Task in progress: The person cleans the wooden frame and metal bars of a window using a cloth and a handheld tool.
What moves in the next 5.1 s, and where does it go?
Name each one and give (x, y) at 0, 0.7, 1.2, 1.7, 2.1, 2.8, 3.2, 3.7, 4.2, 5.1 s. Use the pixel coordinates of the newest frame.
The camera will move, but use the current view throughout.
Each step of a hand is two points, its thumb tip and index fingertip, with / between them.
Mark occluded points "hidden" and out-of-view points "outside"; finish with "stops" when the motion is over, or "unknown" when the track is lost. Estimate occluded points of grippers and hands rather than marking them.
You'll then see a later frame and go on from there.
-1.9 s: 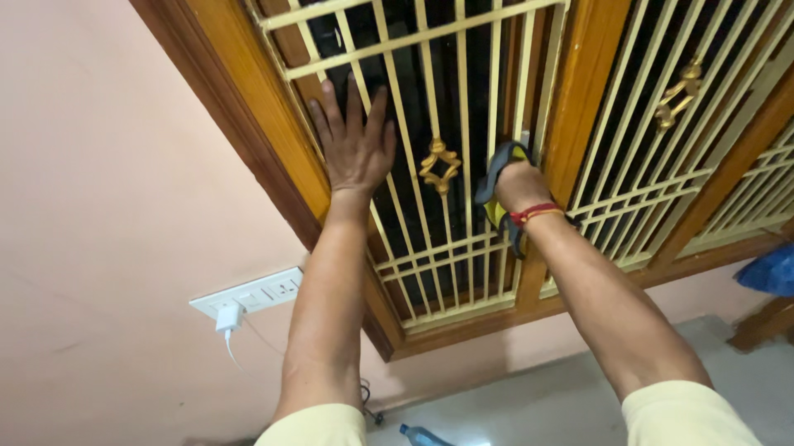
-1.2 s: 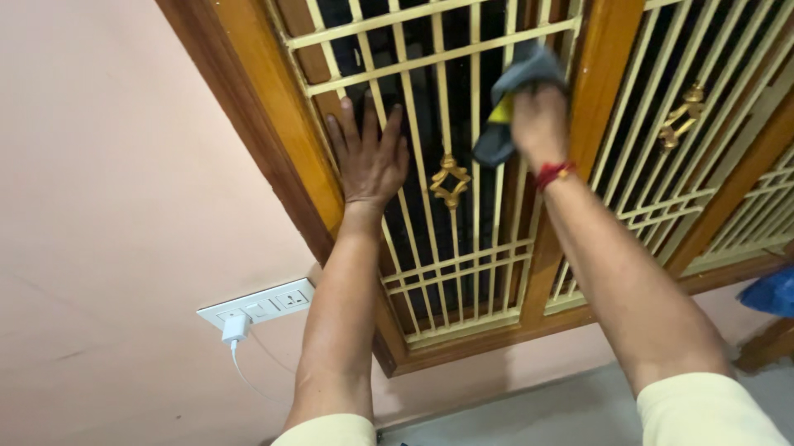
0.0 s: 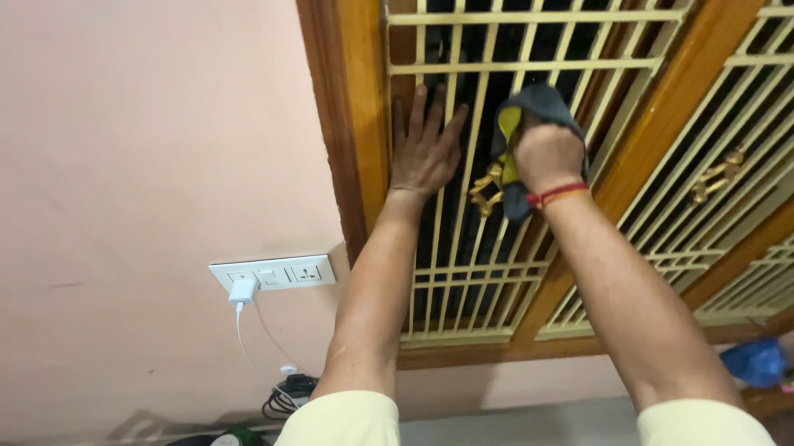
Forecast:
grey and yellow cleaning cloth: (524, 136) (533, 129) (535, 130) (526, 142) (530, 134) (528, 127) (520, 144) (433, 117) (438, 114) (478, 121)
left hand: (453, 141)/(464, 107) (453, 144)/(463, 112) (448, 148)/(461, 115) (451, 146)/(461, 114) (448, 144)/(459, 113) (439, 147)/(449, 112) (438, 146)/(448, 113) (419, 172)/(430, 135) (421, 166)/(441, 129) (413, 168)/(433, 135)
right hand: (527, 131)/(530, 144) (532, 123)/(532, 131) (535, 112)/(537, 121) (529, 127)/(530, 128) (528, 127)/(529, 122) (517, 134)/(529, 109) (538, 117)/(550, 113) (438, 100)/(439, 109) (458, 92)/(442, 93) (473, 125)/(487, 108)

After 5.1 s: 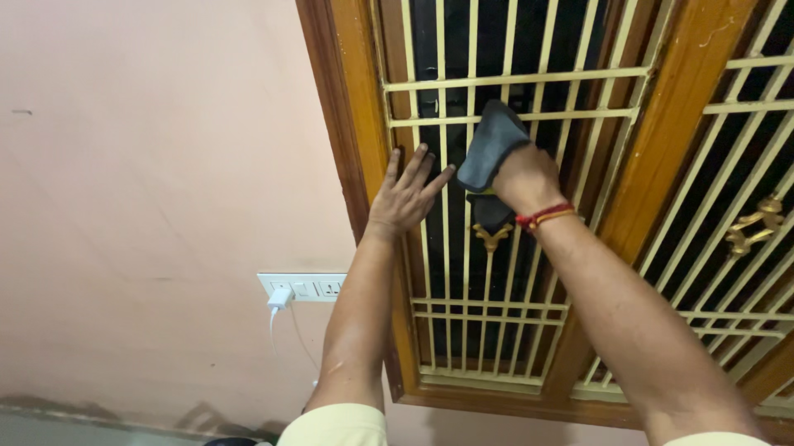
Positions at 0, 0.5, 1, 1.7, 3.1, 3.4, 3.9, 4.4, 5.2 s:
grey and yellow cleaning cloth: (493, 159) (488, 149) (504, 146) (505, 144) (571, 175) (545, 264) (548, 232) stops
right hand: (487, 162)/(503, 148) (496, 166)/(509, 158) (518, 146)/(518, 144) (518, 138)/(518, 142) (539, 189)/(555, 177) (511, 266)/(520, 259) (516, 234)/(524, 236) (513, 236)/(522, 258) (515, 237)/(521, 241)

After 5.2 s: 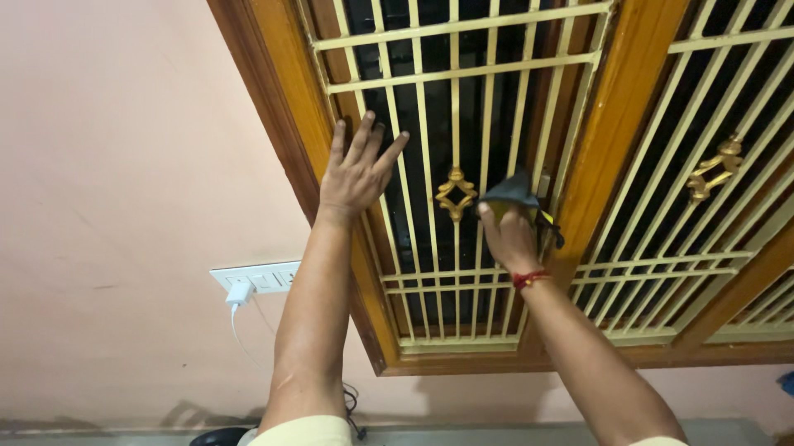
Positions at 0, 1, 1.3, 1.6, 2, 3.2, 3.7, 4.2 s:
grey and yellow cleaning cloth: (516, 196) (508, 250) (511, 194) (513, 204) (524, 201) (519, 217) (521, 237) (520, 242)
right hand: (486, 204)/(493, 207) (503, 242)/(495, 237) (512, 197)/(511, 193) (515, 202)/(513, 207) (518, 195)/(525, 183) (520, 198)/(522, 199) (526, 204)/(522, 208) (525, 212)/(523, 211)

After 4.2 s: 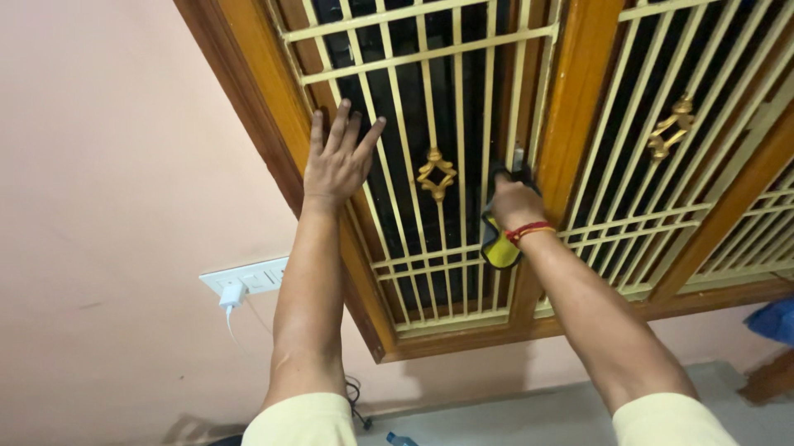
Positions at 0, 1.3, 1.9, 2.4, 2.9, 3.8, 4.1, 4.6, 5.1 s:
grey and yellow cleaning cloth: (502, 221) (496, 221) (494, 195) (488, 165) (490, 143) (454, 103) (446, 198) (447, 247) (384, 215)
left hand: (371, 147)/(381, 118) (367, 146)/(385, 114) (372, 145)/(383, 113) (369, 152)/(381, 121) (365, 153)/(380, 122) (363, 152)/(380, 119) (360, 151)/(378, 120) (357, 149)/(379, 121) (352, 152)/(378, 120)
right hand: (503, 191)/(502, 190) (499, 176)/(503, 170) (498, 153)/(501, 146) (495, 148)/(502, 138) (455, 134)/(472, 129) (408, 128)/(415, 109) (421, 193)/(421, 186) (419, 258)/(432, 225) (381, 218)/(387, 198)

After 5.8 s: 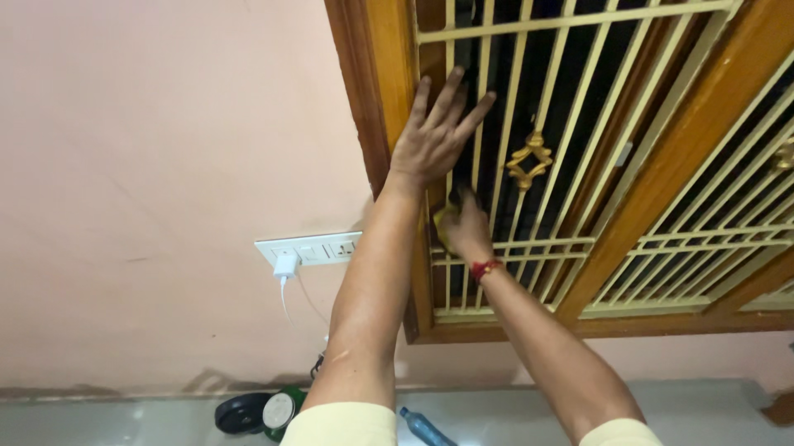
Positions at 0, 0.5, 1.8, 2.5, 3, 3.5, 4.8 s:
grey and yellow cleaning cloth: (450, 217) (448, 240) (427, 219) (444, 228) (568, 46) (734, 0) (686, 114)
left hand: (451, 121)/(495, 91) (457, 128)/(495, 95) (429, 111)/(462, 83) (444, 100)/(472, 72) (511, 50)/(534, 14) (505, 55)/(531, 13) (491, 64)/(521, 14)
right hand: (447, 210)/(463, 181) (439, 227)/(453, 212) (431, 217)/(431, 185) (446, 230)/(447, 208) (529, 74)/(537, 37) outside (687, 108)/(680, 97)

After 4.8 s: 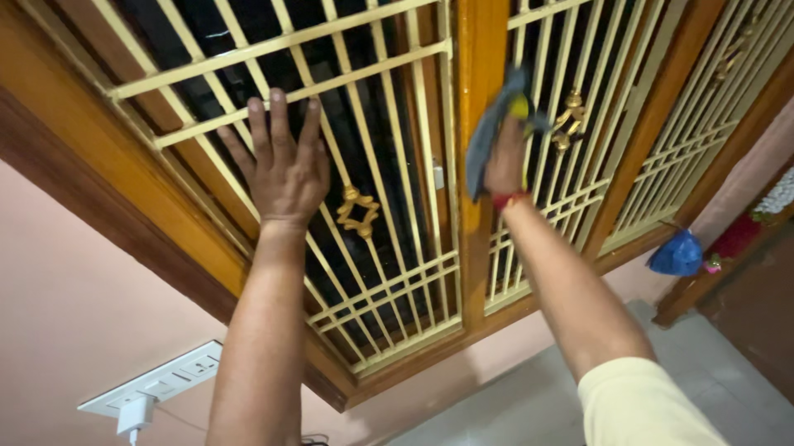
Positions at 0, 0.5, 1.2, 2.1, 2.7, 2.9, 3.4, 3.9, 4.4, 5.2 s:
grey and yellow cleaning cloth: (499, 128) (505, 138) (496, 234) (472, 263) (382, 302) (449, 273) (342, 334) (364, 327) (366, 329) (358, 330)
left hand: (312, 142)/(311, 104) (336, 126)/(328, 106) (319, 241)/(314, 210) (315, 255)/(321, 234) (310, 258)/(318, 235) (309, 257)/(316, 235) (312, 257)/(317, 236) (312, 260)/(319, 241) (318, 254)/(325, 233) (321, 257)/(327, 234)
right hand: (496, 124)/(491, 113) (508, 132)/(508, 108) (472, 232)/(484, 219) (438, 279)/(449, 262) (393, 313)/(393, 316) (428, 289)/(427, 278) (347, 338)/(341, 327) (344, 337)/(342, 328) (345, 336)/(347, 325) (338, 333)/(337, 324)

